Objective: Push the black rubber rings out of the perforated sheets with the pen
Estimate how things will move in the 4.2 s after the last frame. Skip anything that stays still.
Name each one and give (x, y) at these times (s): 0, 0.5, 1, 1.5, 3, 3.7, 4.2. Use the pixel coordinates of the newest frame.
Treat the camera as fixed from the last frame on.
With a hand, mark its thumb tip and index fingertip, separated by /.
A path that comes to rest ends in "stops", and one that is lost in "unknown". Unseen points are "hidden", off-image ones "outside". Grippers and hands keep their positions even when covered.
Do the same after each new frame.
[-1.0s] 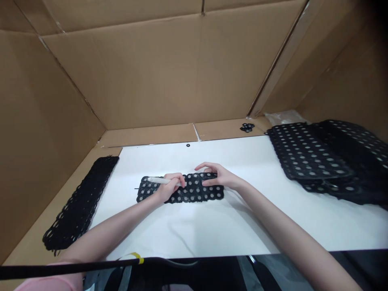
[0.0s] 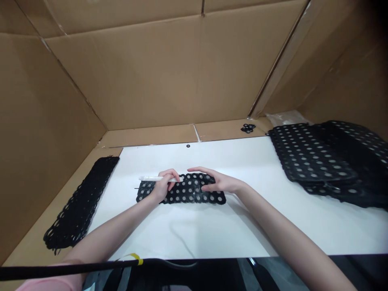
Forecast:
white pen: (161, 179) (161, 179) (161, 179) (160, 179) (164, 186) stops
left hand: (174, 175)/(177, 181) (173, 175)/(177, 182) (174, 175)/(177, 181) (173, 175)/(177, 181) (179, 183)/(182, 191) (180, 185)/(182, 193) (179, 186)/(179, 193)
right hand: (202, 190)/(189, 172) (201, 189)/(188, 173) (198, 201)/(186, 171) (198, 189)/(190, 165) (193, 188)/(192, 181) stops

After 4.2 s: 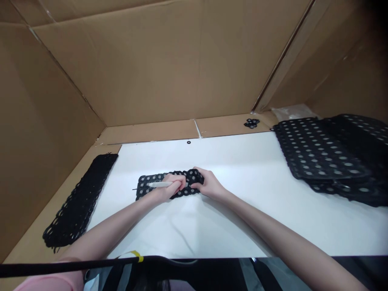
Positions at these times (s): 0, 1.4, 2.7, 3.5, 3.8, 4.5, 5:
white pen: (166, 184) (166, 186) (168, 189) (165, 195) (166, 197) stops
left hand: (179, 184)/(179, 191) (179, 184)/(181, 191) (181, 188)/(180, 196) (181, 193)/(182, 203) stops
right hand: (192, 185)/(193, 179) (192, 185)/(194, 180) (194, 192)/(195, 181) (196, 197)/(194, 182) stops

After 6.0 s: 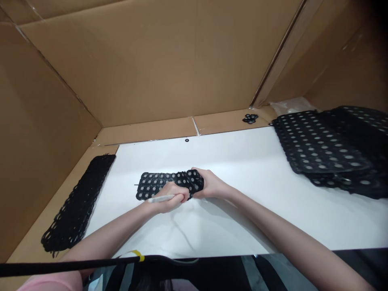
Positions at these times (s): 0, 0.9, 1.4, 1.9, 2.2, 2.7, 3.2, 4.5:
white pen: (167, 197) (165, 192) (166, 193) (166, 191) (167, 195) (160, 174) (160, 170) (162, 174)
left hand: (181, 196)/(180, 204) (181, 194)/(179, 203) (181, 198)/(179, 206) (181, 194)/(180, 203) (182, 195)/(181, 204) (174, 174)/(176, 181) stops
right hand: (195, 196)/(192, 181) (196, 195)/(193, 181) (195, 195)/(192, 181) (196, 195)/(193, 181) (196, 195)/(192, 180) (198, 182)/(198, 171) (183, 164)/(185, 167) (186, 170)/(186, 172)

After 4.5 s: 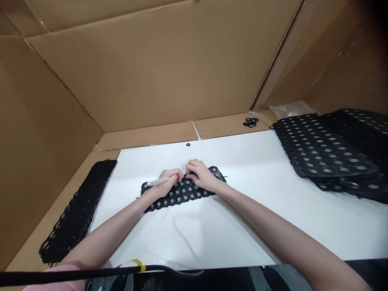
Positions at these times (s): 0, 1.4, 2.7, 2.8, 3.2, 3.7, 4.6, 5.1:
white pen: (164, 179) (164, 181) (164, 190) (165, 190) (165, 188) (165, 189) (164, 203) (165, 202)
left hand: (176, 177)/(179, 183) (177, 179)/(177, 186) (179, 184)/(180, 192) (179, 184)/(179, 192) (179, 184)/(179, 192) (179, 185)/(179, 193) (180, 196)/(181, 206) (181, 195)/(183, 205)
right hand: (188, 175)/(188, 177) (189, 175)/(189, 178) (190, 183)/(191, 180) (190, 183)/(191, 180) (189, 184)/(190, 180) (189, 184)/(190, 180) (195, 195)/(193, 185) (195, 195)/(194, 184)

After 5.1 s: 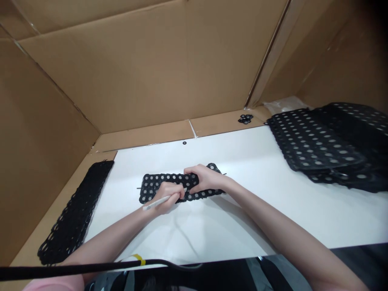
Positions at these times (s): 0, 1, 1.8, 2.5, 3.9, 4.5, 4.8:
white pen: (162, 200) (162, 194) (163, 193) (162, 187) stops
left hand: (178, 193)/(180, 202) (178, 190)/(178, 199) (178, 191)/(177, 200) (177, 188)/(177, 196) (177, 187)/(179, 193) (178, 188)/(180, 195) (179, 188)/(181, 196)

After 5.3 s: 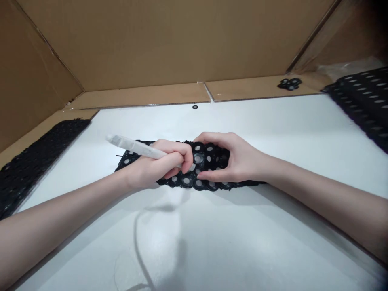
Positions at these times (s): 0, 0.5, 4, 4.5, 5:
white pen: (149, 151) (151, 167) (155, 149) stops
black perforated rubber sheet: (192, 165) (196, 152) (205, 155) stops
left hand: (179, 160)/(182, 173) (184, 159)/(188, 174) (182, 154)/(187, 167) stops
right hand: (201, 175)/(194, 154) (203, 161)/(204, 143) unknown

